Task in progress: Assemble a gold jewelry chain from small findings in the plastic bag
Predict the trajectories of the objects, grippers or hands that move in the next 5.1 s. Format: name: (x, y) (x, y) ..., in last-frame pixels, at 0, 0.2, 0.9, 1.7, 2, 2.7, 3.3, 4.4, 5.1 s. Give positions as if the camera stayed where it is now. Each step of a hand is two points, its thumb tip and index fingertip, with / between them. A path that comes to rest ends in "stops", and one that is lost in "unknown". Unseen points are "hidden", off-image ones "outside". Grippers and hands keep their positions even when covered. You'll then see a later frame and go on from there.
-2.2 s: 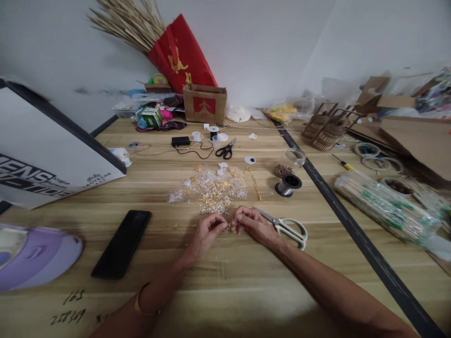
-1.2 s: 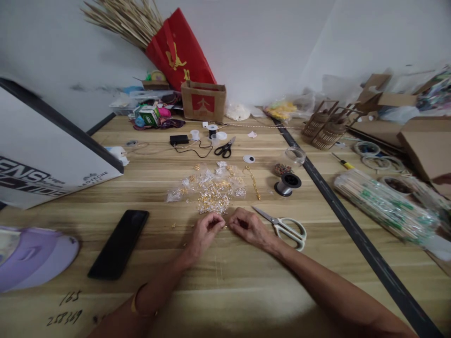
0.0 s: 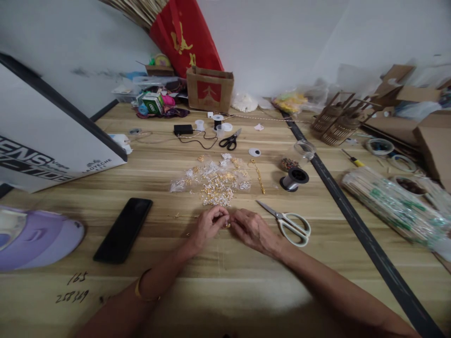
left hand: (229, 217)/(227, 220) (228, 217)/(227, 220) (224, 212)/(223, 216) (230, 220)/(230, 220) (226, 221)/(227, 222) (226, 223)/(227, 224) (224, 225)/(226, 223) (225, 222)/(225, 221) (228, 224)/(228, 222)
right hand: (233, 223)/(232, 228) (233, 223)/(231, 229) (235, 222)/(241, 231) (234, 220)/(234, 222) (234, 221)/(234, 225) (234, 221)/(233, 225) (234, 222)/(235, 228) (233, 235)/(221, 232) (237, 223)/(233, 225)

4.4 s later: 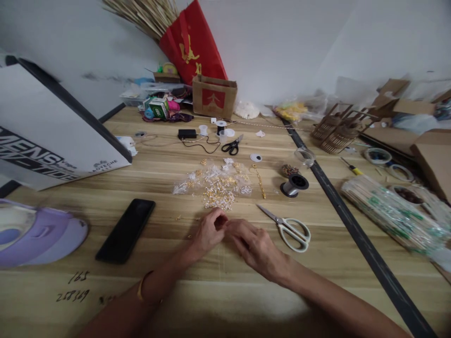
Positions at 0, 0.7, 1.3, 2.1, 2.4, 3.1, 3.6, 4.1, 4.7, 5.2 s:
left hand: (226, 225)/(226, 224) (229, 227)/(229, 225) (231, 220)/(229, 224) (232, 224)/(232, 222) (231, 221)/(230, 224) (229, 229)/(228, 235) (234, 226)/(232, 230) stops
right hand: (235, 238)/(223, 234) (238, 226)/(234, 228) (236, 222)/(234, 227) (238, 218)/(238, 221) (234, 221)/(233, 221) (233, 230)/(234, 234) (237, 220)/(242, 228) (234, 224)/(234, 225) (237, 223)/(236, 227) (237, 221)/(239, 228)

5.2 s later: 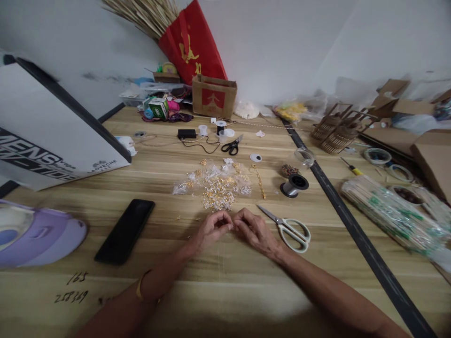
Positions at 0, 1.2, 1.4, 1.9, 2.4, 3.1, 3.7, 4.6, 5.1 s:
white-handled scissors: (285, 227) (285, 227) (285, 227) (285, 227) (285, 227) (285, 227) (285, 227) (284, 227) (298, 243)
small gold beaded chain piece: (233, 225) (233, 225) (232, 225) (233, 226) (232, 226) (234, 226) (232, 224) (217, 219) (218, 220)
left hand: (235, 226)/(231, 228) (234, 226)/(232, 228) (234, 226)/(231, 229) (234, 226)/(230, 229) (234, 227)/(232, 230) (235, 227)/(231, 230) (233, 227)/(229, 230) (218, 214)/(218, 215) (219, 214)/(219, 215)
right hand: (237, 222)/(238, 228) (236, 221)/(238, 226) (236, 222)/(238, 227) (237, 222)/(239, 227) (236, 222)/(239, 227) (237, 221)/(240, 226) (247, 208)/(246, 205) (290, 237)/(284, 229) (313, 253)/(300, 244)

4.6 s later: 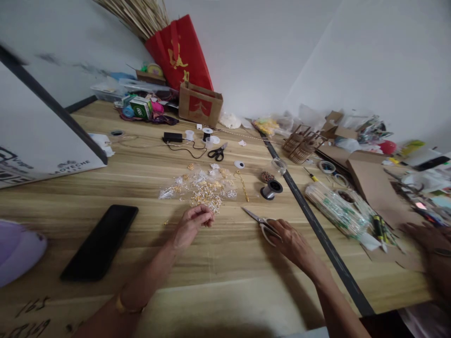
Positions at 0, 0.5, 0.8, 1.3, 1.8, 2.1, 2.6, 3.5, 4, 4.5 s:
white-handled scissors: (266, 225) (277, 238) (292, 240) (256, 252) (241, 237) (238, 236) (239, 237) (240, 238) (243, 236) (248, 242)
small gold beaded chain piece: (211, 221) (211, 222) (213, 223) (209, 225) (213, 224) (214, 224) (216, 227) (218, 227) (219, 227) (210, 220)
left hand: (212, 216)/(211, 217) (212, 215)/(211, 217) (215, 217)/(213, 218) (215, 216)/(212, 217) (216, 217)/(214, 218) (221, 222)/(218, 224) (224, 227)/(221, 228) (225, 231)/(222, 230) (226, 229)/(221, 229) (213, 212)/(210, 213)
right hand: (271, 234)/(266, 227) (288, 245)/(278, 239) (304, 252)/(293, 231) (254, 264)/(245, 248) (235, 250)/(232, 235) (231, 248)/(229, 232) (234, 247)/(230, 228) (237, 246)/(231, 231) (238, 244)/(233, 231) (250, 247)/(240, 239)

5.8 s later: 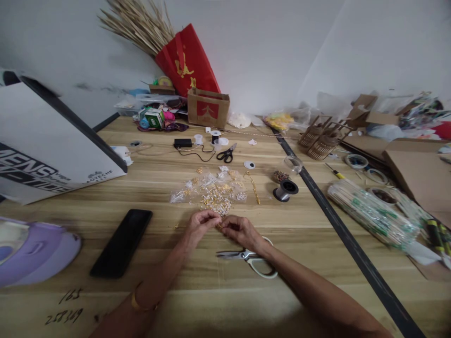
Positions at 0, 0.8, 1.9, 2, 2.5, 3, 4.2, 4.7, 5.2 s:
left hand: (222, 220)/(220, 221) (219, 222)/(216, 220) (213, 235)/(214, 236) (214, 235)/(215, 237) (209, 238)/(215, 237) (208, 237)/(213, 237) (207, 236)/(211, 239) (207, 234)/(208, 239) (211, 235)/(212, 239)
right hand: (222, 230)/(222, 232) (227, 220)/(229, 223) (232, 221)/(229, 219) (233, 221)/(229, 219) (233, 222)/(228, 223) (225, 233)/(219, 233) (231, 227)/(229, 230) stops

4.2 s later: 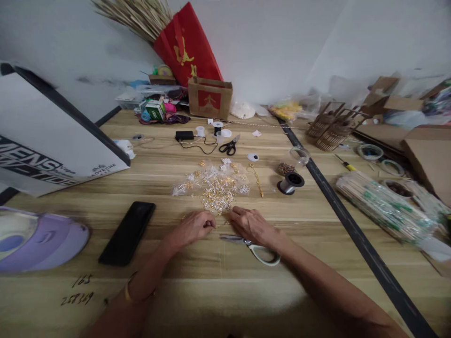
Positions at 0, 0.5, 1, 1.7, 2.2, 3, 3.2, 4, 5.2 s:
left hand: (209, 228)/(213, 231) (209, 226)/(210, 231) (213, 227)/(214, 231) (210, 224)/(212, 226) (213, 225)/(218, 227) (212, 224)/(218, 227) (212, 225)/(217, 228) (210, 226)/(213, 231) (220, 215)/(213, 224)
right hand: (232, 220)/(230, 222) (232, 220)/(231, 222) (232, 219)/(232, 222) (233, 220)/(233, 222) (233, 220)/(232, 222) (233, 219)/(232, 222) (233, 220)/(233, 222) (235, 221)/(233, 222) (252, 209)/(253, 212)

